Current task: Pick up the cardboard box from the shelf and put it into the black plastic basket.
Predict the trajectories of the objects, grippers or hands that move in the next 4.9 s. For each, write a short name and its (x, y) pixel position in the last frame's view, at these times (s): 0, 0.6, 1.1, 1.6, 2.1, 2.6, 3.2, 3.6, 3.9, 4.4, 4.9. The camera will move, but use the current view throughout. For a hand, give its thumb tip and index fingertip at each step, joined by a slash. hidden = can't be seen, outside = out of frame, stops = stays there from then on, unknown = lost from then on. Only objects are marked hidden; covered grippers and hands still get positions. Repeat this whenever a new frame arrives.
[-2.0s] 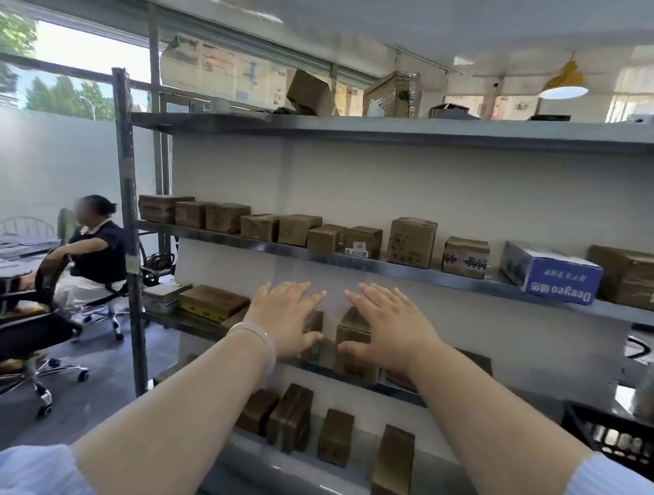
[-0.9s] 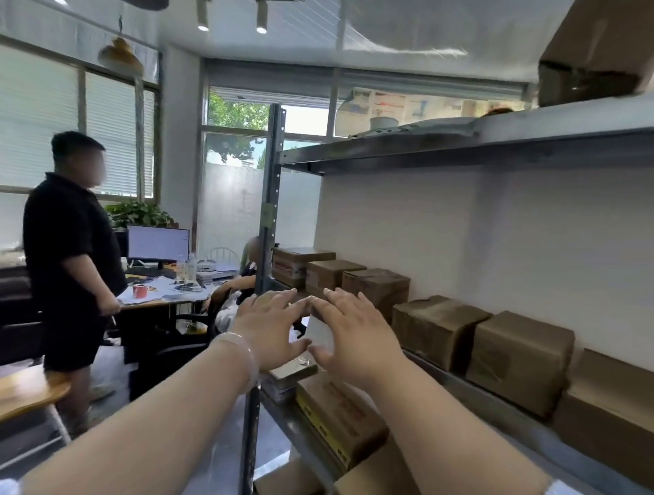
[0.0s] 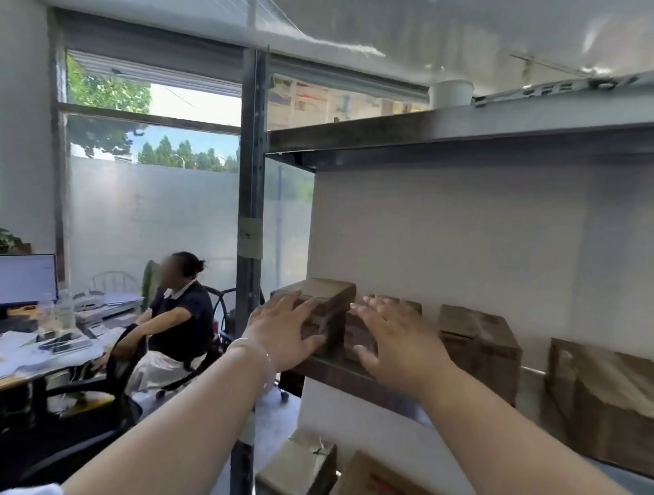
cardboard box with red-printed tape, shipping label and blue note: (319, 306) (319, 306) (313, 312) (312, 284) (298, 256) (300, 252) (313, 256) (300, 251) (299, 242) (313, 244) (325, 244)
left hand: (325, 333)/(318, 290) (321, 303)/(320, 284) (310, 290)/(317, 291) (304, 285)/(312, 275) (293, 272)/(290, 249) (291, 280)/(280, 249) (311, 276)/(310, 257) (315, 277)/(281, 238) (296, 259)/(287, 231) (298, 264)/(288, 224) (310, 266)/(298, 219)
right hand: (352, 340)/(352, 294) (323, 303)/(333, 280) (330, 289)/(347, 305) (333, 280)/(340, 289) (310, 275)/(329, 254) (334, 268)/(336, 255) (314, 276)/(339, 244) (317, 280)/(310, 248) (321, 267)/(334, 232) (320, 273)/(360, 231) (346, 274)/(380, 223)

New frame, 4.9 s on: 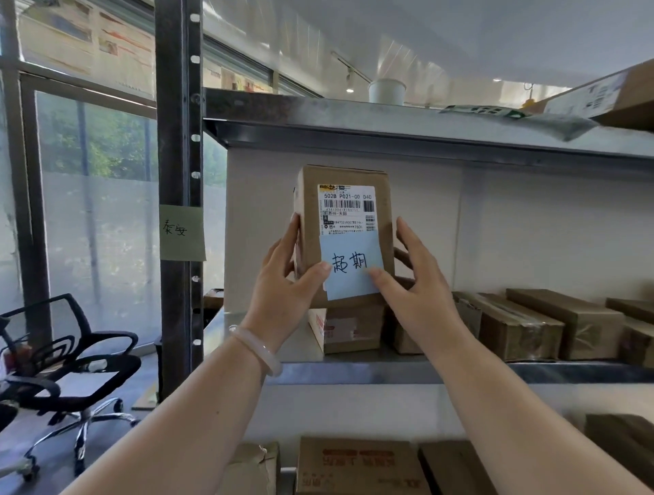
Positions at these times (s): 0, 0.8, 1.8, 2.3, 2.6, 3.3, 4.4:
cardboard box with red-printed tape, shipping label and blue note: (344, 237) outside hidden hidden hidden hidden hidden
left hand: (332, 262)/(303, 210) outside unknown
right hand: (368, 267)/(399, 214) outside unknown

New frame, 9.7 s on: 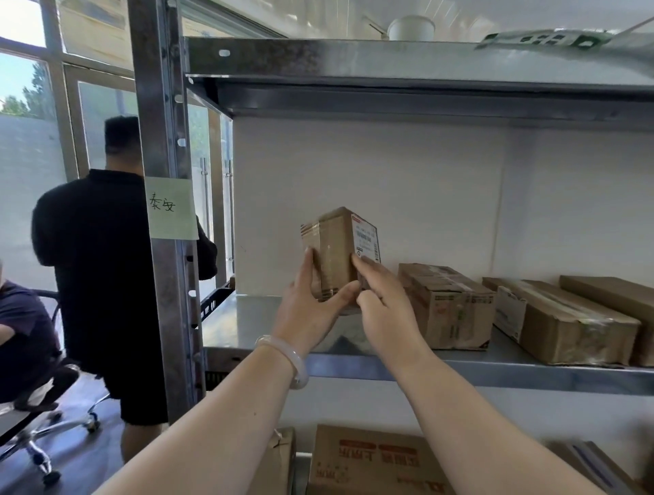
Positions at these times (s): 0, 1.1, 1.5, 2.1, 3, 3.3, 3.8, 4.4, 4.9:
small cardboard box with white scribbled label: (341, 257) (338, 303) (351, 306) stops
cardboard box with red stripe and blue note: (450, 305) (450, 305) (450, 305) (450, 305) (465, 281) (460, 266) (459, 258) (448, 264) (472, 261)
left hand: (360, 281)/(312, 248) (337, 280)/(326, 273) (379, 258)/(369, 228) (451, 272)/(433, 269) (462, 290)/(450, 260) (483, 278)/(432, 239) (465, 270)/(432, 238) (475, 279)/(413, 241) (478, 282)/(442, 242)
right hand: (363, 288)/(352, 253) (350, 279)/(350, 273) (397, 244)/(398, 219) (483, 266)/(480, 252) (504, 271)/(487, 256) (504, 274)/(490, 250) (486, 274)/(491, 254) (494, 275)/(483, 255) (505, 281)/(514, 248)

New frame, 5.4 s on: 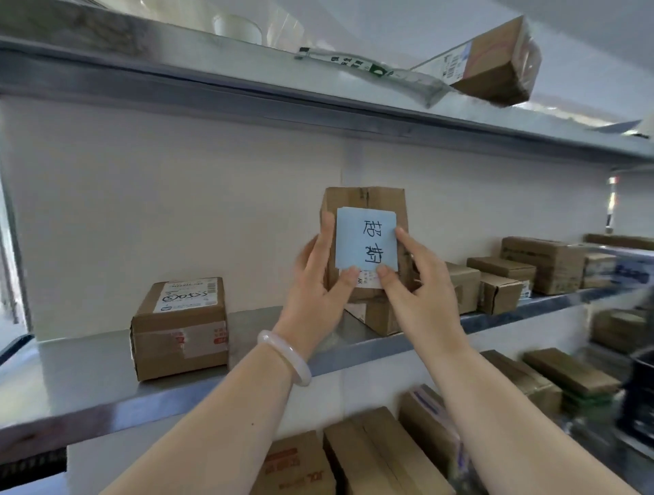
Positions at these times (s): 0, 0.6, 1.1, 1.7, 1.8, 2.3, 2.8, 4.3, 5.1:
cardboard box with red stripe and blue note: (365, 243) outside hidden hidden hidden hidden hidden hidden hidden
left hand: (351, 266)/(330, 218) outside unknown
right hand: (379, 264)/(397, 227) outside unknown

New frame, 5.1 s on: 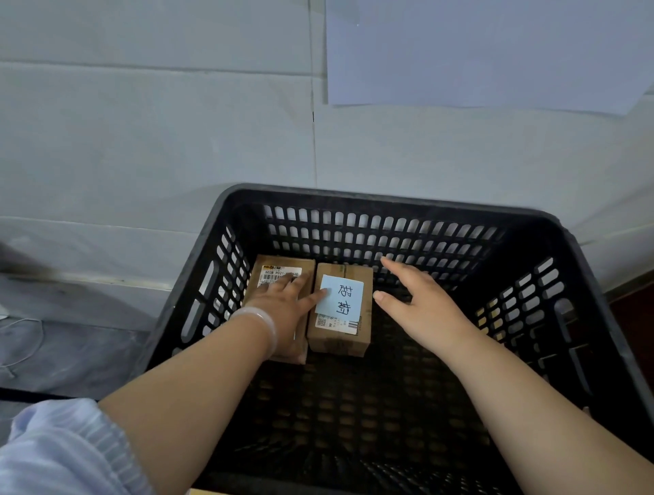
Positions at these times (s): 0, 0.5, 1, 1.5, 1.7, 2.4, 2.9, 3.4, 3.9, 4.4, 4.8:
left hand: (307, 353)/(326, 282) (378, 290)/(380, 216) outside unknown
right hand: (374, 292)/(382, 251) (392, 301)/(421, 224) unknown

